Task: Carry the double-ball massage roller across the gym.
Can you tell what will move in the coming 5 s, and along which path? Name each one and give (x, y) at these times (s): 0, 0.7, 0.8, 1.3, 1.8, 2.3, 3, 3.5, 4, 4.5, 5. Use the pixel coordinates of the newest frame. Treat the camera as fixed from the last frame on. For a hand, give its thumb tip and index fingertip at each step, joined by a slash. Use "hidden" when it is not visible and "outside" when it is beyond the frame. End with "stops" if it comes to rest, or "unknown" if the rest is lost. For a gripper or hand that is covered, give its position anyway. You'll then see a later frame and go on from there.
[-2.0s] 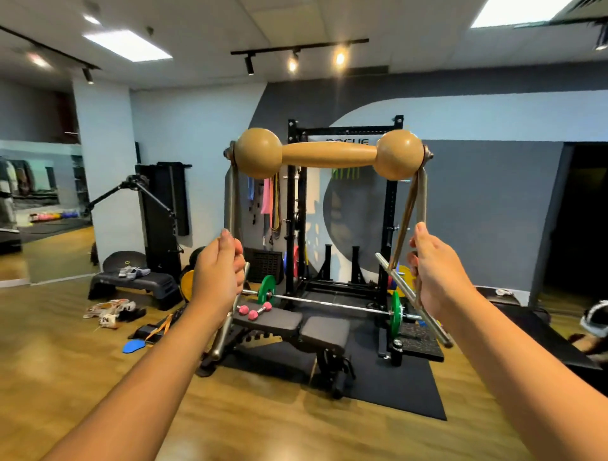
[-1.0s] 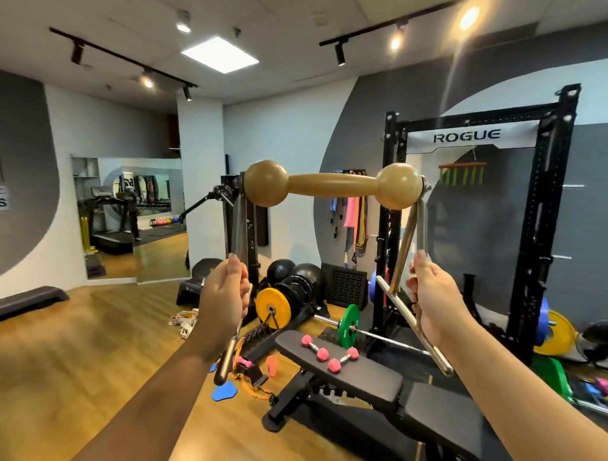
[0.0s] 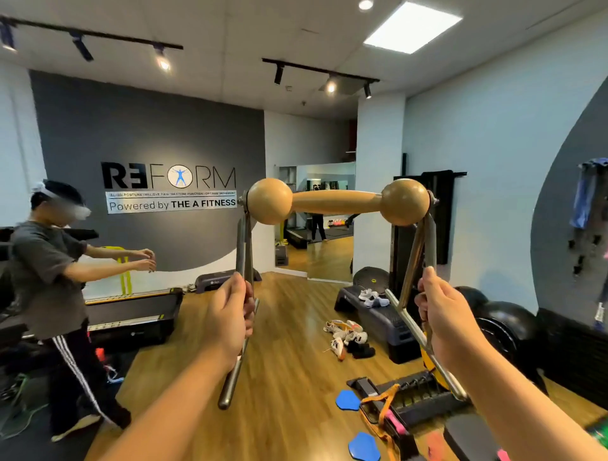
wooden double-ball massage roller on metal stand: (336, 202) (273, 198) (268, 198) (237, 202) (204, 201) (203, 203) (202, 199) (204, 197) (210, 196) stops
left hand: (237, 273)/(250, 296) (215, 241)/(225, 253) (213, 239)/(222, 250) (195, 239)/(203, 248) (164, 229)/(172, 237) (173, 222)/(178, 229) (178, 214)/(182, 220) (185, 209)/(188, 214) (193, 206)/(196, 211) (193, 204)/(196, 207) (198, 203)/(200, 207)
right hand: (423, 268)/(406, 286) (324, 234)/(316, 247) (316, 231)/(308, 241) (279, 228)/(274, 237) (239, 224)/(235, 233) (232, 221)/(229, 226) (223, 212)/(220, 216) (224, 209)/(221, 213) (226, 206)/(224, 209) stops

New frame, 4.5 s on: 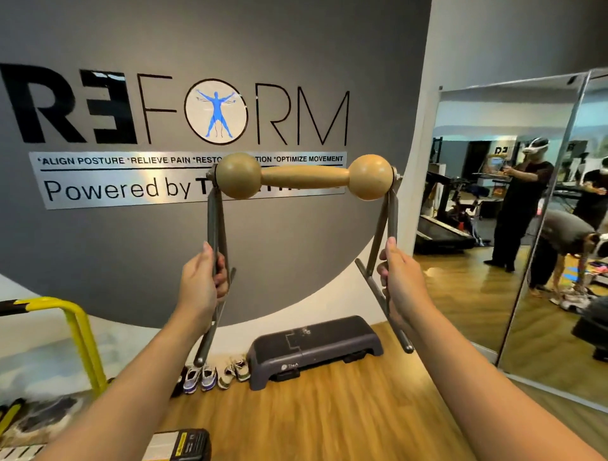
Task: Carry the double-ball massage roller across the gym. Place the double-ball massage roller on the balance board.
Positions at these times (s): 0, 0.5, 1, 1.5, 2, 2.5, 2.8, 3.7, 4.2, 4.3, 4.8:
wooden double-ball massage roller on metal stand: (305, 177) (309, 171) (301, 190) (290, 218) (294, 254) (290, 283) (289, 298) (292, 311) (293, 313) (293, 313) (292, 305)
left hand: (207, 241)/(224, 266) (248, 212)/(258, 227) (259, 217)/(269, 229) (258, 241)/(261, 247) (267, 279)/(270, 280) (266, 308)/(269, 307) (267, 321)/(270, 319) (269, 334)/(273, 332) (271, 334)/(276, 334) (271, 333)/(276, 334) (278, 336)/(276, 339)
right hand: (392, 240)/(376, 254) (355, 213)/(352, 221) (332, 223)/(333, 225) (316, 241)/(316, 244) (315, 277)/(317, 276) (310, 304)/(312, 303) (309, 317)/(310, 316) (310, 329)/(312, 327) (310, 331)/(310, 329) (310, 331)/(310, 329) (306, 334)/(307, 339)

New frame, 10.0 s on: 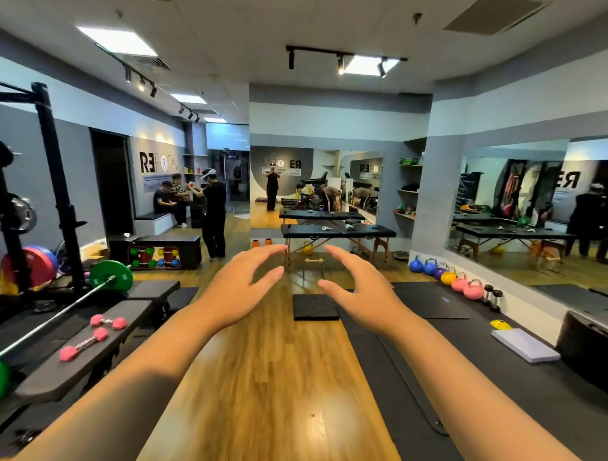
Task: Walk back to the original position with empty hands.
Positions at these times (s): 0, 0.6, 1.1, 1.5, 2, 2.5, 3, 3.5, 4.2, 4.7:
left hand: (281, 266)/(286, 243) (291, 220)/(295, 210) (297, 206)/(300, 197) (300, 204)/(302, 197) (297, 200)/(298, 194) (303, 196)/(303, 191) (299, 199)/(300, 193) (309, 201)/(310, 196) (316, 211)/(317, 206) (318, 229)/(318, 225)
right hand: (320, 279)/(326, 241) (306, 224)/(312, 208) (311, 208)/(314, 196) (309, 204)/(311, 194) (304, 200)/(307, 193) (309, 196)/(311, 190) (307, 197)/(309, 192) (312, 199)/(315, 195) (319, 210)/(320, 208) (319, 228)/(320, 226)

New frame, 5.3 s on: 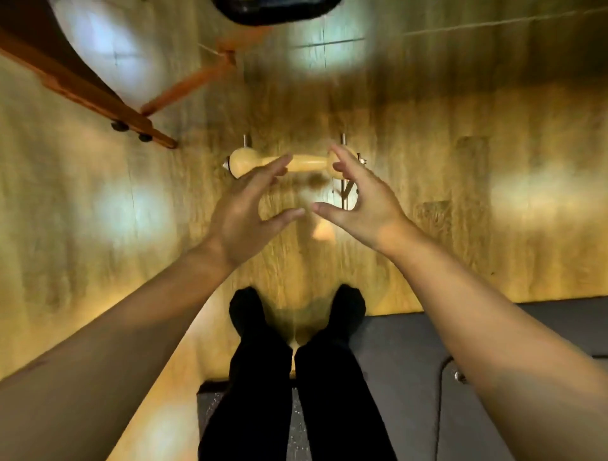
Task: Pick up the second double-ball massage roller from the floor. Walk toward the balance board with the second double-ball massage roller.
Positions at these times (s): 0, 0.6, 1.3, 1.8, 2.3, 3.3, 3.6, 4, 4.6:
wooden double-ball massage roller on metal stand: (295, 163) (295, 163) (295, 194) (348, 175) outside hidden hidden hidden hidden
left hand: (299, 214)/(281, 161) (265, 211)/(221, 184) (245, 201)/(251, 201) (268, 189)/(268, 210) (426, 148)/(380, 180) unknown
right hand: (313, 209)/(334, 149) (328, 204)/(365, 172) (339, 210)/(341, 209) (381, 227)/(382, 239) (543, 308)/(545, 323) unknown

